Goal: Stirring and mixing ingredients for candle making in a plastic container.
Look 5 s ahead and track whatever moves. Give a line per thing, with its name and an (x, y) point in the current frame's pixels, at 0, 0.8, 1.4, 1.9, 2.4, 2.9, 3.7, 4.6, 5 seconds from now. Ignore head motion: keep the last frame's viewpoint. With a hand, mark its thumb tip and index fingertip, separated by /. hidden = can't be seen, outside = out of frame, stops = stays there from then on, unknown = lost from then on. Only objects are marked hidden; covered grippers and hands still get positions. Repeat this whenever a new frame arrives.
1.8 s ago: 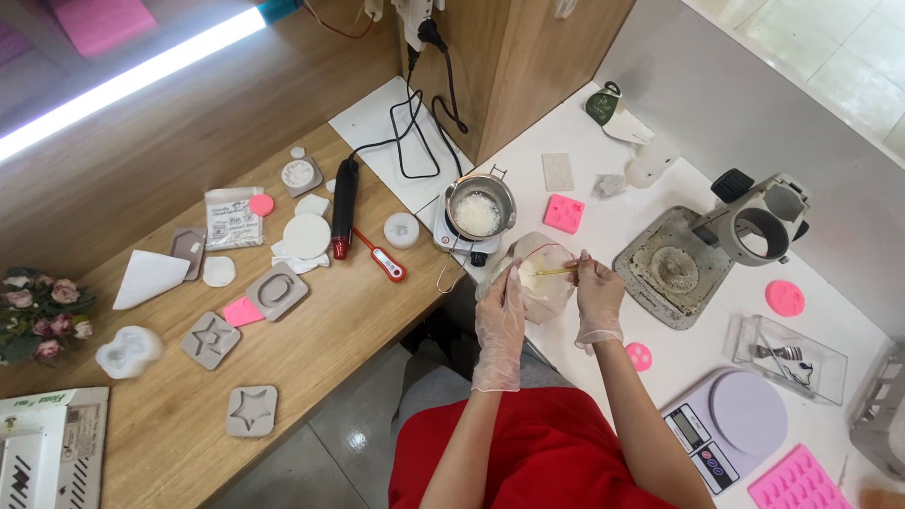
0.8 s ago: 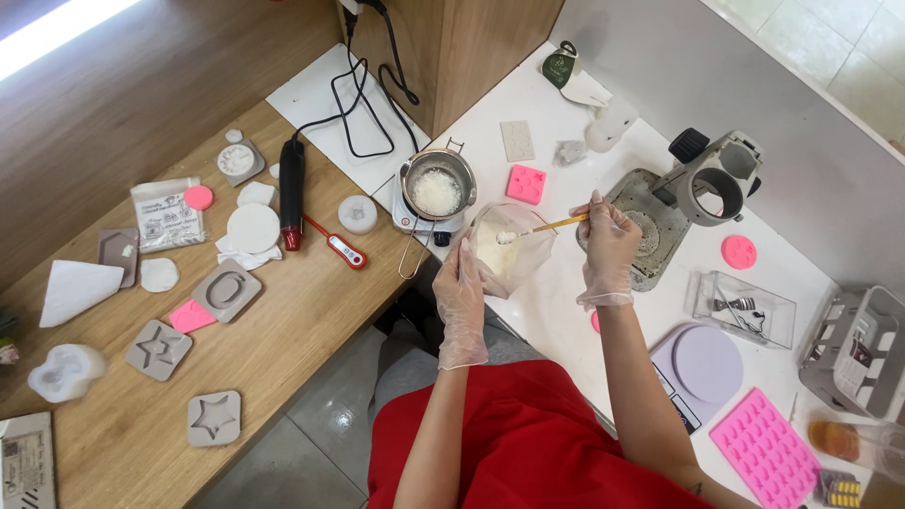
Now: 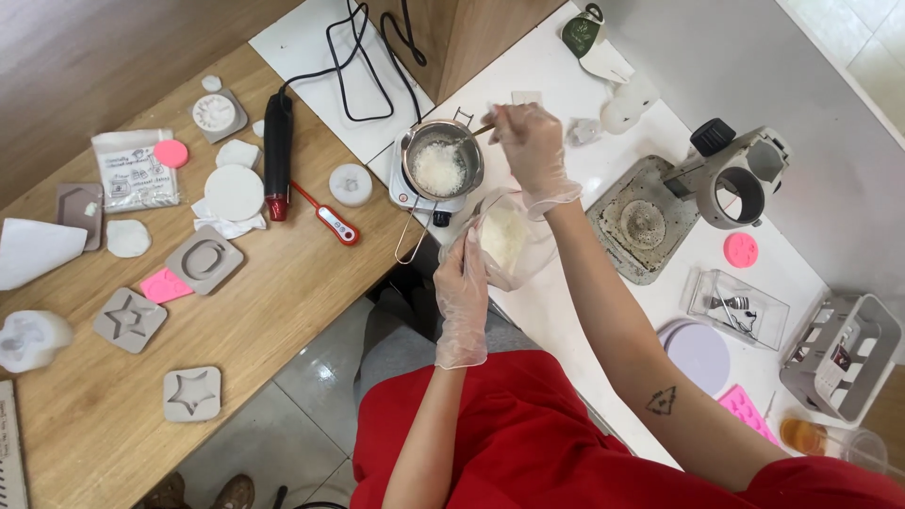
long gold spoon: (478, 133) (521, 232) (534, 233) (550, 226) (528, 154) (506, 144) (524, 237) (558, 211) (495, 143)
right hand: (487, 110)/(489, 125) (540, 222)/(530, 235) (581, 212)/(555, 226) (614, 194)/(589, 212) (587, 120)/(567, 134) (547, 122)/(530, 133) (558, 219)/(537, 231) (623, 177)/(597, 196) (533, 115)/(517, 129)

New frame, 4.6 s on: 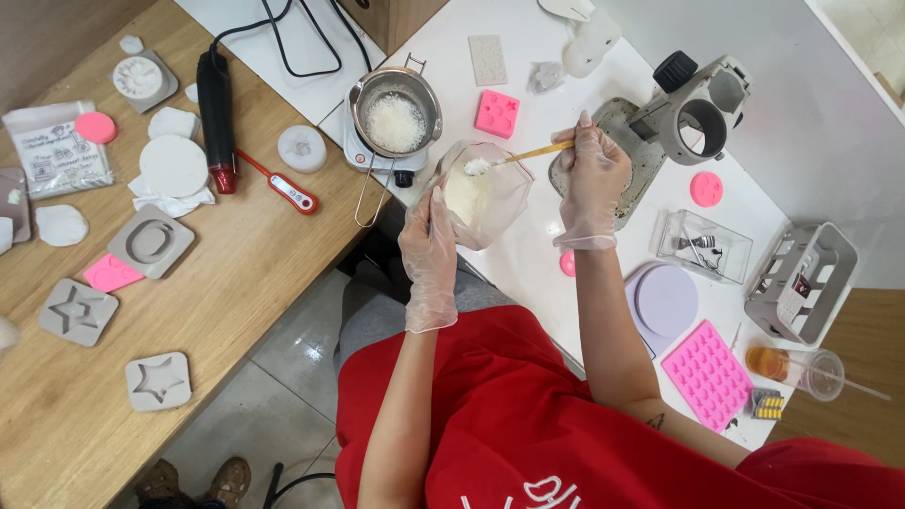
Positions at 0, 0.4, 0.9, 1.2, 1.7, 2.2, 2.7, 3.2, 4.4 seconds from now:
long gold spoon: (523, 156) (452, 83) (526, 117) (496, 188) (493, 188) (514, 184) (507, 115) (435, 86) (486, 172)
clear plastic bag of wax flakes: (478, 194) (475, 189) (479, 189) (476, 193) (471, 196) (477, 196) (472, 193) (469, 188) (461, 178)
left hand: (444, 194)/(444, 182) (442, 196)/(446, 181) (440, 193)/(443, 178) (445, 194)/(447, 182) (443, 196)/(443, 183) (437, 200)/(438, 191) (431, 195)/(432, 182) (432, 191)/(437, 180) (408, 225)/(415, 223)
right hand: (588, 113)/(563, 136) (491, 49)/(475, 66) (603, 82)/(571, 100) (514, 175)/(505, 191) (537, 165)/(513, 181) (572, 148)/(546, 172) (570, 60)/(549, 83) (440, 69)/(444, 83) (488, 171)/(487, 167)

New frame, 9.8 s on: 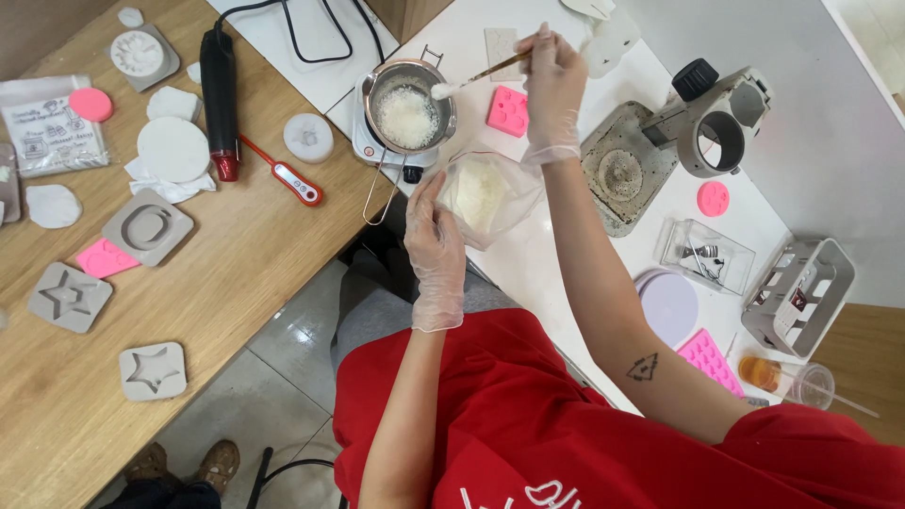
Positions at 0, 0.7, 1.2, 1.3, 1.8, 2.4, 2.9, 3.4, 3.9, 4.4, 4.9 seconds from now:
long gold spoon: (485, 72) (547, 142) (499, 198) (500, 199) (524, 186) (535, 184) (541, 183) (542, 132) (436, 93) (526, 189) (503, 195)
left hand: (443, 214)/(444, 176) (442, 205)/(448, 171) (457, 211)/(472, 177) (454, 211)/(469, 176) (454, 215)/(465, 172) (450, 214)/(465, 173) (451, 215)/(466, 174) (452, 214)/(467, 173) (458, 223)/(462, 175) (452, 218)/(463, 178) (458, 218)/(474, 183)
right hand: (536, 31)/(515, 50) (615, 106)/(584, 117) (528, 180)/(507, 193) (538, 181)/(515, 193) (586, 161)/(558, 175) (599, 147)/(572, 166) (605, 144)/(577, 165) (616, 84)/(584, 101) (447, 65)/(442, 80) (565, 166)/(546, 179) (539, 175)/(518, 188)

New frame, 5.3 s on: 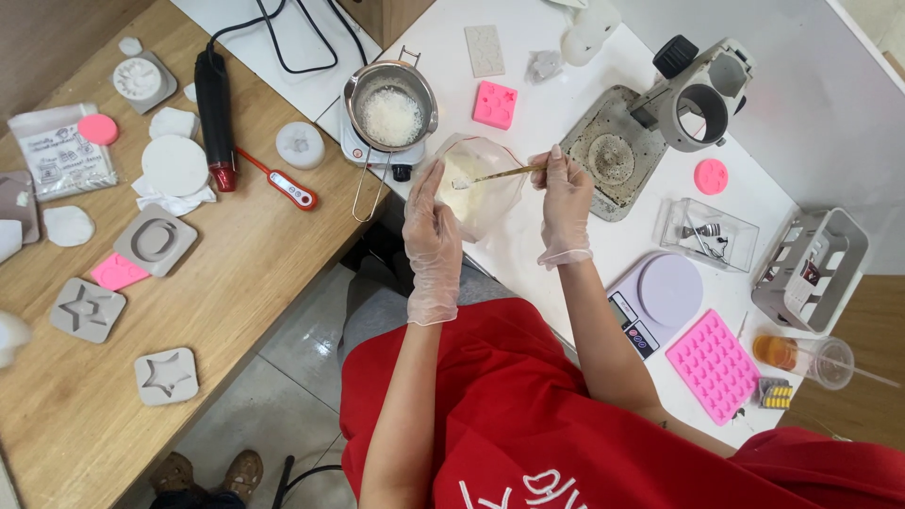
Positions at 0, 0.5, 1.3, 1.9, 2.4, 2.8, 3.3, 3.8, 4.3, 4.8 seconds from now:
long gold spoon: (503, 174) (511, 162) (433, 85) (479, 179) (498, 176) (515, 169) (520, 164) (491, 87) (447, 74) (492, 177)
right hand: (558, 148)/(532, 163) (575, 123)/(547, 142) (465, 64)/(451, 67) (505, 167)/(488, 178) (545, 158)/(521, 169) (576, 141)/(548, 157) (583, 128)/(554, 149) (554, 42)/(528, 65) (481, 53)/(467, 58) (510, 168)/(501, 178)

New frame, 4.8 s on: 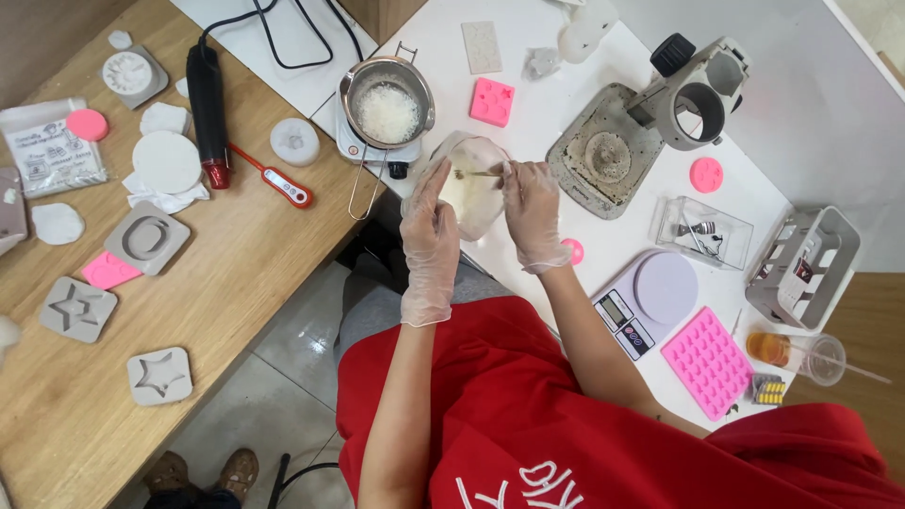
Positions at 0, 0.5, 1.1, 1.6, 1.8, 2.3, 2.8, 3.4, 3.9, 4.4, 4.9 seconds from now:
long gold spoon: (486, 174) (489, 173) (510, 167) (474, 82) (429, 82) (530, 107) (485, 180) (489, 179) (500, 175) (507, 170) (469, 73)
right hand: (505, 164)/(496, 175) (525, 155)/(502, 167) (574, 132)/(544, 150) (536, 43)/(512, 63) (447, 56)/(435, 72) (600, 76)/(569, 90) (504, 170)/(492, 183) (524, 161)/(502, 173) (552, 151)/(526, 165) (566, 132)/(538, 150) (531, 31)/(506, 53)

